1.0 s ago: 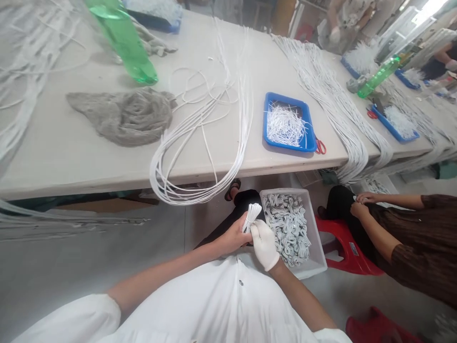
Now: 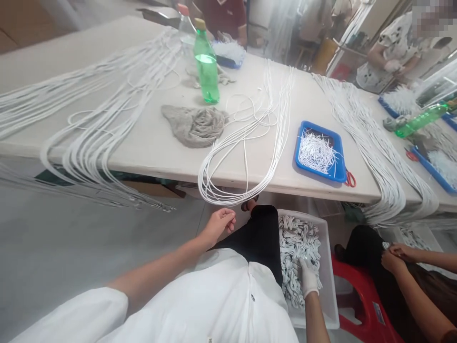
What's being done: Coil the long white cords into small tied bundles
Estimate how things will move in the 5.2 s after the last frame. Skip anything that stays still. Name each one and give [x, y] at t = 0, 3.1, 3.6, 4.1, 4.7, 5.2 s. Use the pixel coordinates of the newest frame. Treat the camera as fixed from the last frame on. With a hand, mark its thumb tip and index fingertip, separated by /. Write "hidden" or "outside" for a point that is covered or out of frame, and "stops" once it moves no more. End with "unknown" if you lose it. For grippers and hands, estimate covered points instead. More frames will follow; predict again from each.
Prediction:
long white cord: hidden [274, 226] [282, 216] [282, 219] [274, 227] [273, 243]
left hand: [237, 213]/[234, 215] [281, 257]/[286, 250] [281, 174]/[280, 187] [292, 210]/[288, 227] [285, 233]/[286, 218] [278, 267]/[275, 251]
right hand: [298, 251]/[294, 254] [274, 229]/[270, 240] unknown

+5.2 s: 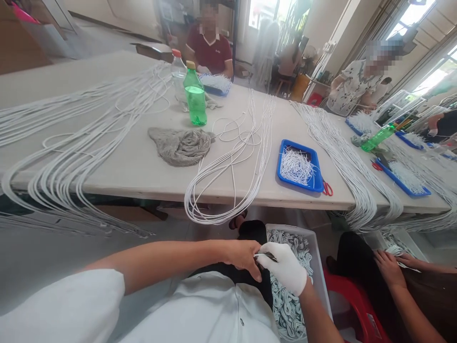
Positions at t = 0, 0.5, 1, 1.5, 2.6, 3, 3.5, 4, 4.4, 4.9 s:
long white cord: [258, 255] [261, 199] [276, 233] [249, 212] [252, 209] [271, 231] [250, 208] [253, 191] [253, 201] [272, 227]
left hand: [263, 279]/[261, 263] [264, 214]/[269, 226] [273, 249]/[285, 257] [266, 218]/[278, 217] [264, 213]/[274, 216] [282, 241]/[288, 256] [270, 213]/[279, 213] [271, 208]/[274, 209] [269, 206]/[271, 210] [285, 246]/[279, 251]
right hand: [260, 255]/[257, 260] [281, 240]/[275, 238] [296, 236]/[295, 220] [268, 239]/[262, 241] [297, 246]/[286, 244] [306, 241]/[306, 223] [280, 239]/[273, 238] [276, 242]/[275, 247] [286, 235]/[284, 238] [292, 238]/[288, 228]

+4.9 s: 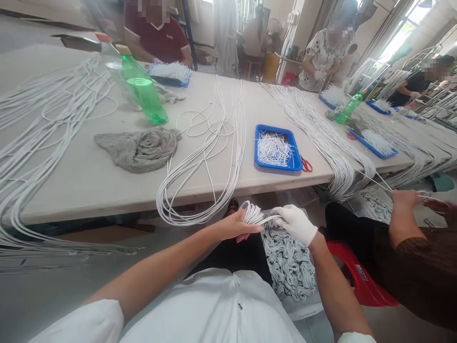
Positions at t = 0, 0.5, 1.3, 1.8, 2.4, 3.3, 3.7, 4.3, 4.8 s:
long white cord: [252, 214] [256, 229] [253, 225] [254, 226] [249, 226] [249, 231] [246, 235] [240, 241] [240, 229]
left hand: [263, 229]/[260, 235] [264, 235]/[261, 248] [258, 228]/[252, 240] [259, 228]/[248, 240] [254, 243]/[248, 245] [264, 238]/[264, 241] [253, 249]/[256, 234] [252, 259]/[258, 255] [251, 242]/[251, 235]
right hand: [274, 220]/[270, 212] [262, 235]/[256, 206] [265, 229]/[262, 222] [261, 223]/[258, 208] [254, 225]/[250, 211] [251, 228]/[247, 212] [253, 234]/[243, 217] [248, 234]/[238, 219] [252, 225]/[246, 215]

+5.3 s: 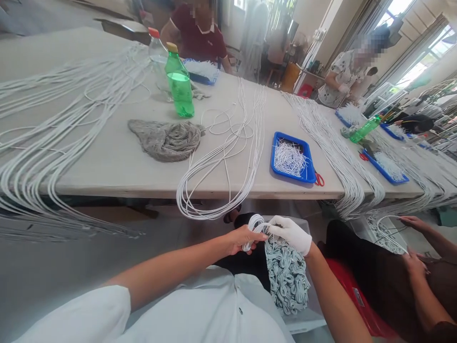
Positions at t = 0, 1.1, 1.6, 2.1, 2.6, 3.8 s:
long white cord: [255, 230] [254, 233] [253, 240] [251, 239] [259, 230] [253, 209]
left hand: [269, 238]/[263, 238] [264, 243]/[266, 241] [266, 255]/[265, 254] [263, 254]/[262, 255] [266, 241]/[261, 238] [263, 215]/[253, 219]
right hand: [267, 228]/[268, 233] [263, 228]/[260, 235] [262, 228]/[255, 215] [260, 234]/[250, 220] [264, 217]/[263, 229] [279, 172]/[276, 173]

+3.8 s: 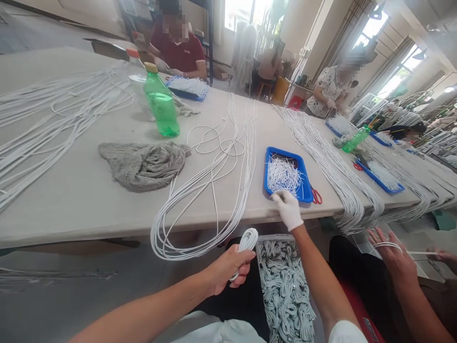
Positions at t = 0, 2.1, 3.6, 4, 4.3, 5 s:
long white cord: [246, 248] [265, 311] [251, 285] [244, 267] [248, 274] [252, 272]
white twist tie: [274, 194] [256, 286] [251, 273] [248, 278] [253, 280] [252, 283]
left hand: [257, 255]/[246, 260] [270, 329]/[254, 316] [269, 302]/[255, 302] [258, 271]/[248, 285] [257, 297]/[252, 290] [257, 296]/[259, 285]
right hand: [274, 196]/[271, 197] [258, 268]/[258, 276] [253, 249]/[251, 266] [251, 283]/[254, 281] [256, 281]/[259, 294] [255, 286]/[259, 303]

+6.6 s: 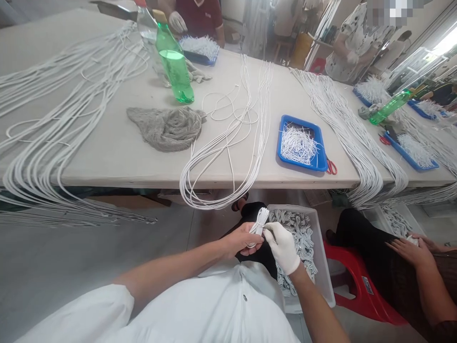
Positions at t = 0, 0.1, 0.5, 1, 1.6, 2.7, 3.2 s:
long white cord: [259, 225] [259, 227] [259, 229] [261, 232] [260, 237] [290, 259] hidden
white twist tie: [262, 228] [262, 229] [261, 232] [259, 237] hidden hidden hidden
left hand: [265, 242]/[262, 238] [265, 245]/[262, 242] [263, 250]/[262, 245] [257, 244]/[259, 239] [261, 243]/[252, 248] [221, 210]/[222, 217] [219, 221]/[222, 206]
right hand: [269, 230]/[265, 229] [267, 233]/[263, 234] [267, 233]/[264, 241] [263, 235]/[264, 243] [268, 234]/[263, 227] [294, 248]/[289, 249] [227, 193]/[226, 191]

